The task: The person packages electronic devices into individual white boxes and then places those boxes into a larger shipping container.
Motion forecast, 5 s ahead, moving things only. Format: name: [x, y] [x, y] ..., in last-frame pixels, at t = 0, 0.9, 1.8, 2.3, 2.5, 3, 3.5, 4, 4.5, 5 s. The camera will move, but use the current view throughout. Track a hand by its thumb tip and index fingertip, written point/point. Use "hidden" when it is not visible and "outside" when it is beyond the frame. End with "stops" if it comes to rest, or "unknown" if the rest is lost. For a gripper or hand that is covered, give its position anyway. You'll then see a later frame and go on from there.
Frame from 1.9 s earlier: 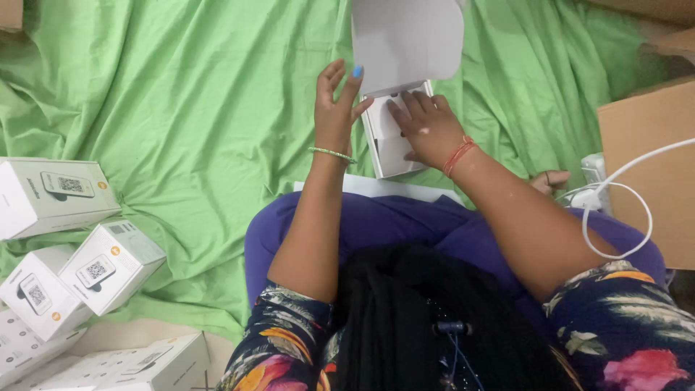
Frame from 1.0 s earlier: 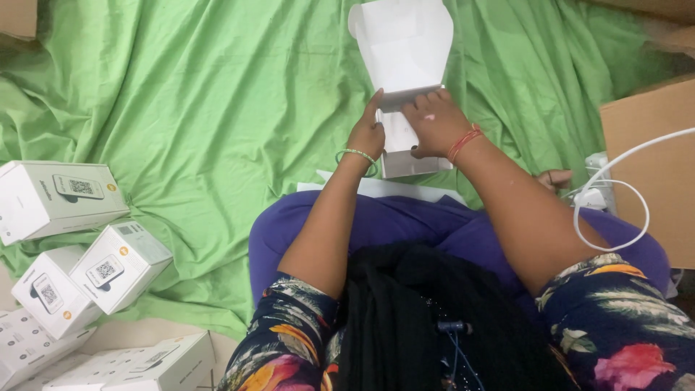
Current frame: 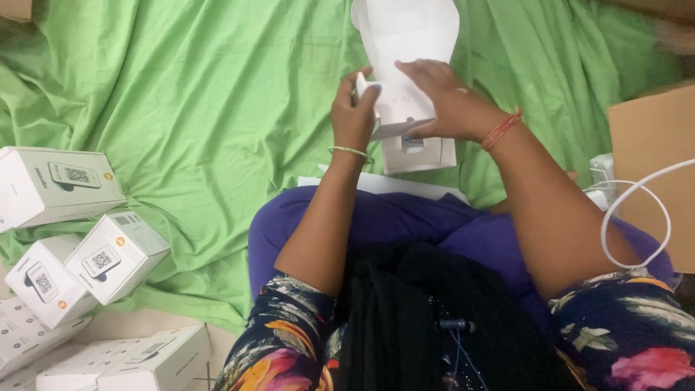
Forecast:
white cardboard insert with printed icons: [397, 102] [371, 88] [353, 118] [337, 117] [337, 117] [337, 117] [337, 117] [337, 117] [352, 118] [343, 93]
white cardboard insert with oval cutout: [414, 146] [416, 140] [423, 88] [439, 76] [432, 79] [394, 98] [400, 97] [407, 96] [422, 84] [461, 46]
left hand: [376, 89]/[369, 72] [329, 85]/[334, 69] [342, 85]/[320, 73] [406, 104]/[395, 69] [406, 100]/[392, 67] [378, 101]/[345, 82] [370, 107]/[355, 81] [377, 115]/[368, 82] [364, 123]/[318, 90] [353, 99]/[296, 74]
right hand: [413, 137]/[397, 63] [423, 111]/[416, 105] [454, 69]/[451, 44] [465, 64]/[463, 28] [456, 86]/[452, 38] [430, 104]/[420, 73] [429, 91]/[405, 77] [422, 116]/[408, 75] [436, 103]/[428, 58] [462, 66]/[472, 24]

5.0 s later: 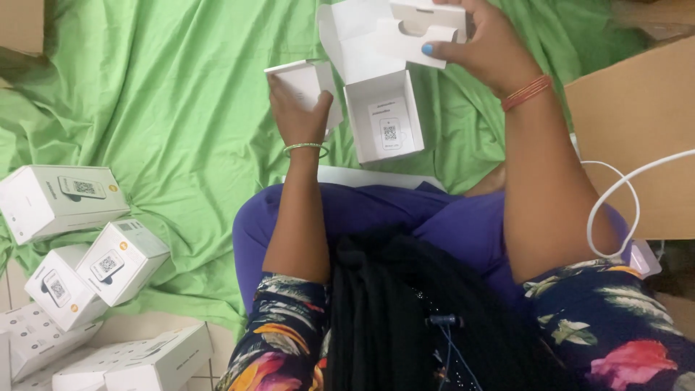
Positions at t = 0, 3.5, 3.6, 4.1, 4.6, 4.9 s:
white cardboard insert with printed icons: [305, 89] [512, 106] [492, 109] [458, 96] [409, 104] [399, 101]
left hand: [327, 94]/[266, 73] [459, 122]/[458, 70] [436, 132]/[440, 59] [383, 83]/[395, 71] [359, 87]/[349, 80] [356, 88]/[337, 72]
right hand: [427, 51]/[435, 7] [484, 71]/[481, 73] [475, 83]/[473, 59] [475, 45]/[449, 48] [422, 91]/[413, 62] [423, 80]/[419, 54]

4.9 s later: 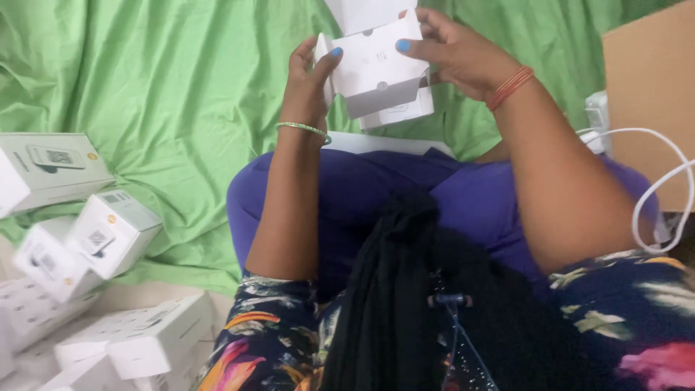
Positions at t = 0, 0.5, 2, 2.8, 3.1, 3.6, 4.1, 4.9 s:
white cardboard insert with printed icons: [375, 65] [366, 71] [357, 67] [363, 63] [363, 64] [375, 59] [376, 50] [384, 47]
left hand: [333, 54]/[314, 37] [326, 55]/[306, 42] [325, 46]/[323, 43] [332, 40]/[325, 37] [333, 45]/[326, 42] [335, 59]/[319, 47] [340, 60]/[328, 43] [347, 57]/[331, 38]
right hand: [402, 46]/[399, 18] [390, 69]/[393, 29] [384, 73]/[383, 26] [394, 70]/[399, 16] [395, 69]/[400, 16] [408, 54]/outside [411, 41]/outside [424, 28]/outside

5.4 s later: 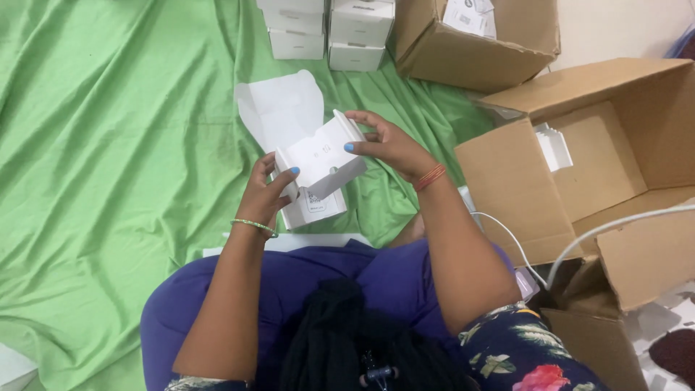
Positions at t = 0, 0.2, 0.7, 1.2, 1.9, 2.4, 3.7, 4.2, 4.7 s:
left hand: [292, 172]/[277, 154] [291, 175]/[277, 155] [292, 176]/[277, 154] [287, 170]/[274, 151] [289, 168]/[272, 149] [288, 163]/[268, 144] [290, 169]/[274, 151] stops
right hand: [349, 151]/[343, 116] [348, 154]/[341, 116] [348, 171]/[339, 123] [343, 172]/[333, 124] [347, 157]/[339, 120] [346, 155]/[336, 116] [344, 163]/[336, 126] stops

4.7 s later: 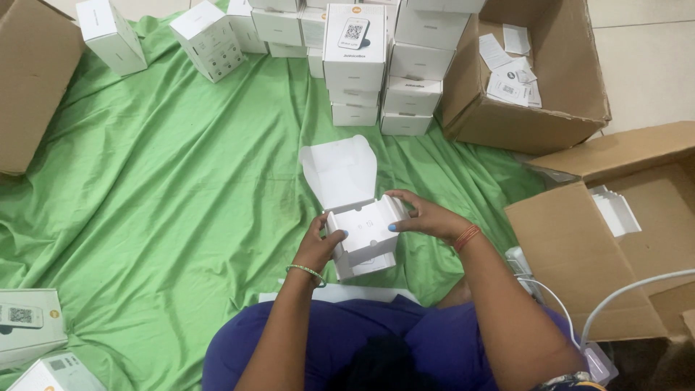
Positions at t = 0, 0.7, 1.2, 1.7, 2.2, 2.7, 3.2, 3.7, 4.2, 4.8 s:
white product box with hinged lid: [364, 263] [364, 263] [364, 263] [364, 263] [364, 263] [364, 263] [364, 263] [364, 263] [364, 263] [334, 209]
white cardboard insert with printed icons: [367, 228] [368, 227] [368, 227] [368, 226] [383, 217] [654, 201] [605, 204] [585, 192] [593, 204] [593, 204]
left hand: [344, 233]/[330, 214] [344, 233]/[330, 213] [344, 233]/[330, 212] [343, 233]/[329, 213] [355, 230]/[339, 209] [624, 232]/[585, 171] [606, 224]/[609, 186] [602, 224]/[596, 223] [508, 196]/[513, 166] [331, 232]/[305, 203]
right hand: [391, 229]/[384, 196] [391, 227]/[383, 193] [392, 228]/[384, 193] [395, 226]/[386, 191] [414, 216]/[407, 177] [689, 195]/outside [624, 203]/[628, 182] [595, 198]/[613, 182] [526, 159]/[548, 123] [356, 233]/[349, 214]

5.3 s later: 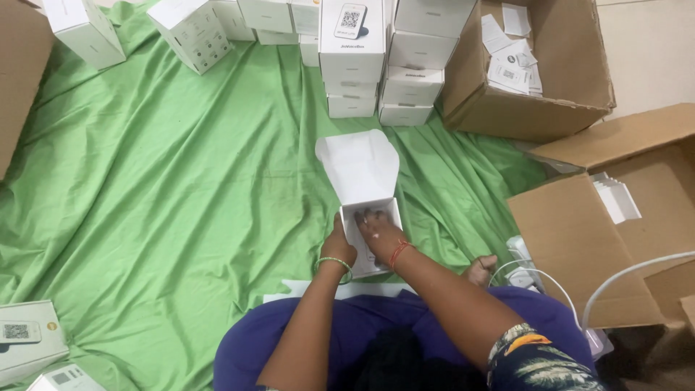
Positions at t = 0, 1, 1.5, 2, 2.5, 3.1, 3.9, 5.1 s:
white product box with hinged lid: [368, 215] [371, 219] [371, 223] [391, 236] [391, 236] [391, 236] [395, 223] [422, 231]
white leaflets with QR code: [378, 235] [374, 242] [366, 226] [370, 217] [467, 143] [530, 87] [530, 87] hidden
left hand: [347, 248]/[334, 212] [348, 248]/[335, 212] [344, 225]/[336, 200] [353, 220]/[347, 213] [426, 164]/[412, 145] [397, 158]/[389, 140] [354, 234]/[350, 199] [390, 234]/[374, 201]
right hand: [379, 262]/[356, 215] [379, 257]/[365, 229] [372, 248]/[362, 212] [391, 206]/[382, 188] [477, 146]/[477, 137] [431, 144]/[429, 136] [407, 165]/[402, 165] [424, 214]/[424, 172]

